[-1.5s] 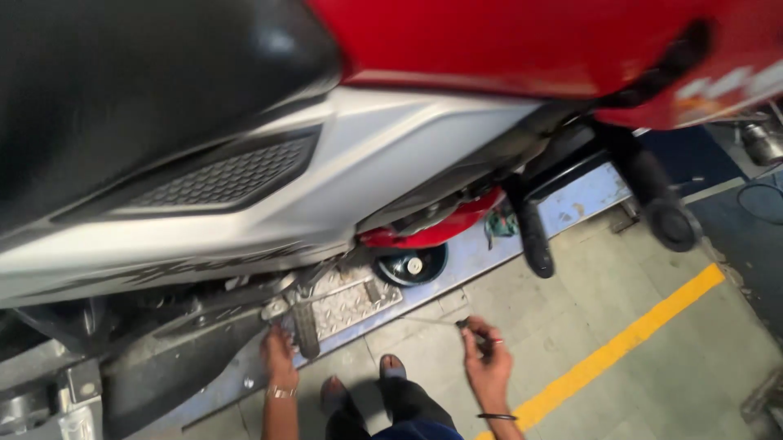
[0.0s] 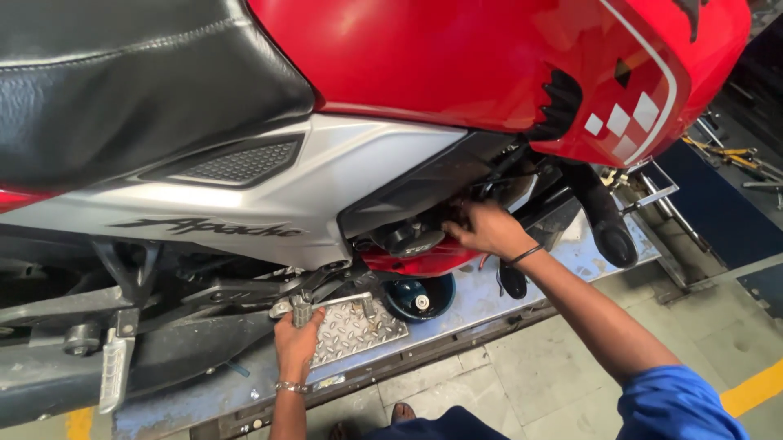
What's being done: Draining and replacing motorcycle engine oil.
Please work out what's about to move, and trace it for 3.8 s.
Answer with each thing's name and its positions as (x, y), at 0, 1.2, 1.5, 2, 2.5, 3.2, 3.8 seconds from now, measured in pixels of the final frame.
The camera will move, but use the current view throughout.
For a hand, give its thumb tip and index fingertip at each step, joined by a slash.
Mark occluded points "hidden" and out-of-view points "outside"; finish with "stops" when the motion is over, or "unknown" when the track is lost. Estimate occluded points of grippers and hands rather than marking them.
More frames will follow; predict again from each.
right hand: (442, 223)/(452, 207) (437, 222)/(463, 218) (436, 219)/(460, 217) (443, 235)/(457, 213) (438, 225)/(463, 223) (441, 224)/(466, 218) (446, 219)/(470, 214)

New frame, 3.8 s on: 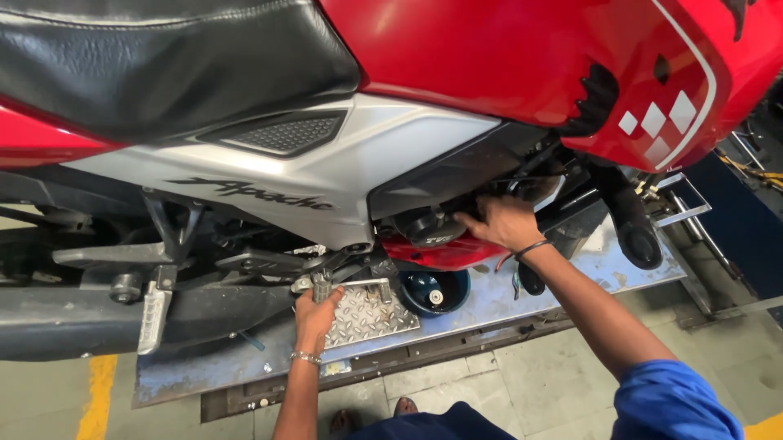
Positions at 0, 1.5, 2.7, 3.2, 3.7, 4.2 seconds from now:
red-handled pliers: (503, 260) (503, 260) (503, 260) (519, 270) (536, 280) (555, 291)
green rag: (516, 282) (516, 282) (516, 282) (516, 282) (516, 282) (457, 338)
left hand: (342, 288)/(333, 293) (340, 282)/(333, 289) (339, 284)/(327, 289) (349, 289)/(330, 290) (346, 281)/(322, 280) (338, 300)/(316, 299)
right hand: (460, 214)/(483, 211) (477, 211)/(472, 195) (501, 316)/(499, 309) (523, 246)/(530, 248) (546, 251)/(537, 256) (559, 303)/(572, 298)

